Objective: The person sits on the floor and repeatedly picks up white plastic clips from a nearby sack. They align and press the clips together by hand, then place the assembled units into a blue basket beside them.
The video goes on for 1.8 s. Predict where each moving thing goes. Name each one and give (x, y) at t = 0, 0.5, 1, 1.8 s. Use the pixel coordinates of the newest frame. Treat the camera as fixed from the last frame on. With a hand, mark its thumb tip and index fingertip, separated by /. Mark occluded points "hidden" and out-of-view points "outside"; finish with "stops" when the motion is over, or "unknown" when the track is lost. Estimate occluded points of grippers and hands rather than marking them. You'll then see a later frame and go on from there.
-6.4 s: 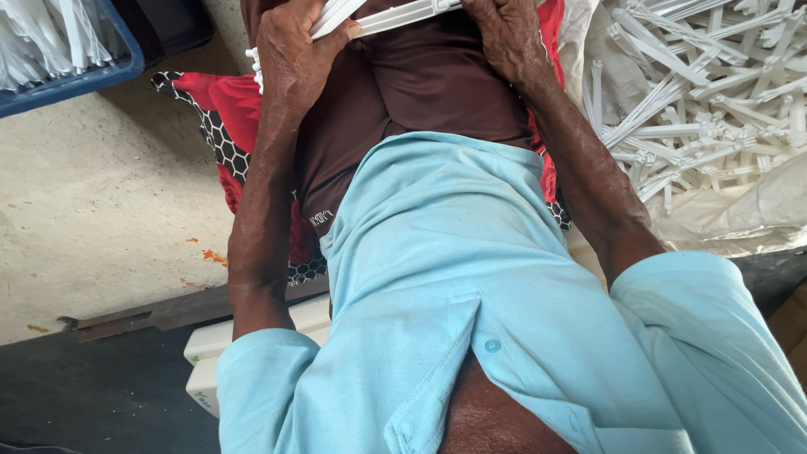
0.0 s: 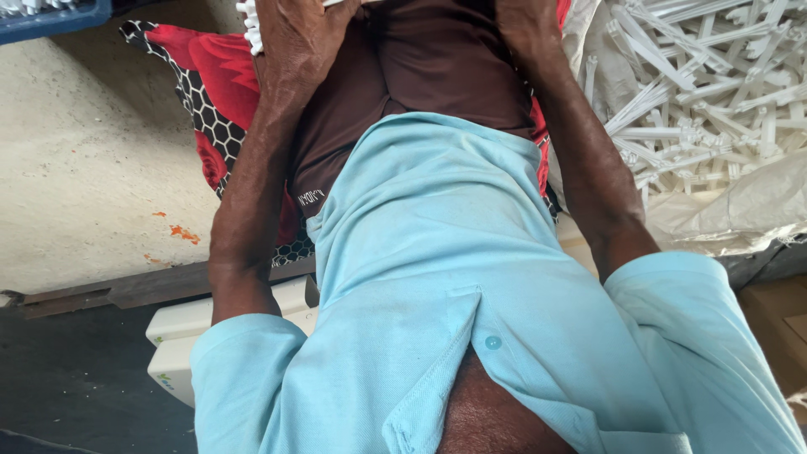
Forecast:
long white plastic clips: (330, 4) outside outside outside

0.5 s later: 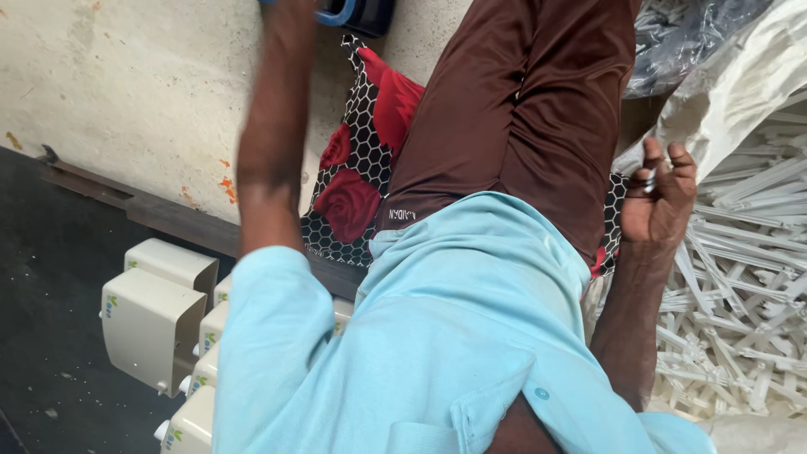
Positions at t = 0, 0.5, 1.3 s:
long white plastic clips: (469, 84) (451, 50) (545, 128)
small white plastic piece: (651, 180) (651, 169) (636, 173)
right hand: (660, 159)/(672, 151) (660, 170)/(676, 151) (662, 171)/(646, 169)

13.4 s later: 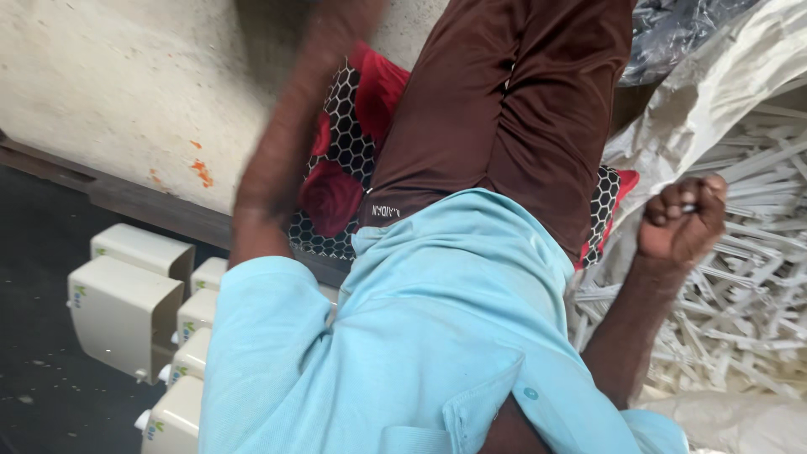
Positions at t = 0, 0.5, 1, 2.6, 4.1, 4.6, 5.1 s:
long white plastic clips: hidden hidden hidden (699, 193) (498, 124) (501, 120) (504, 105)
small white plastic piece: hidden (678, 242) hidden hidden (646, 162) (614, 161) (599, 150)
right hand: (712, 191)/(707, 192) (717, 222)/(703, 231) (682, 173)/(676, 185) (711, 157)/(717, 160) (677, 150)/(664, 151) (634, 162)/(624, 162) (598, 155)/(608, 161)

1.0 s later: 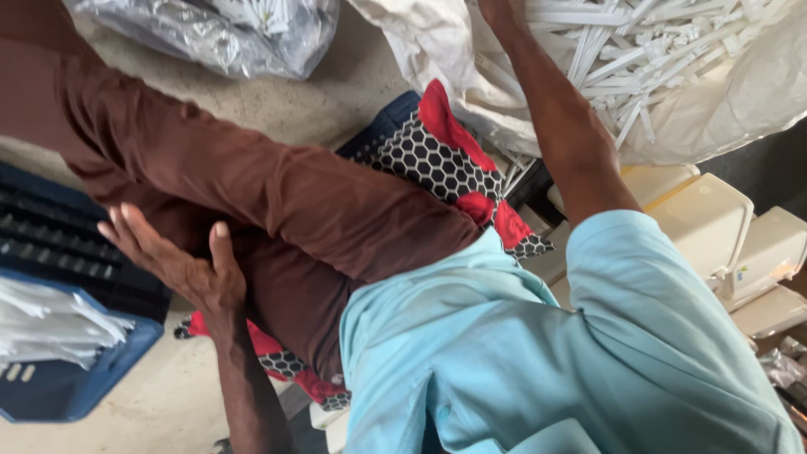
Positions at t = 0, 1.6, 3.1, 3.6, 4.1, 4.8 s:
long white plastic clips: hidden outside (314, 280) (313, 269) (303, 245) (303, 243)
small white plastic piece: hidden hidden (415, 126) (391, 198) (379, 179) hidden
left hand: (222, 224)/(129, 210) (212, 208)/(140, 191) (317, 291)/(300, 292) (306, 284)/(292, 288) (290, 257)/(281, 262) (291, 255)/(282, 260)
right hand: outside/(480, 2) outside (416, 98)/(410, 114) (398, 192)/(398, 186) (384, 181)/(394, 174) (389, 170)/(399, 172)

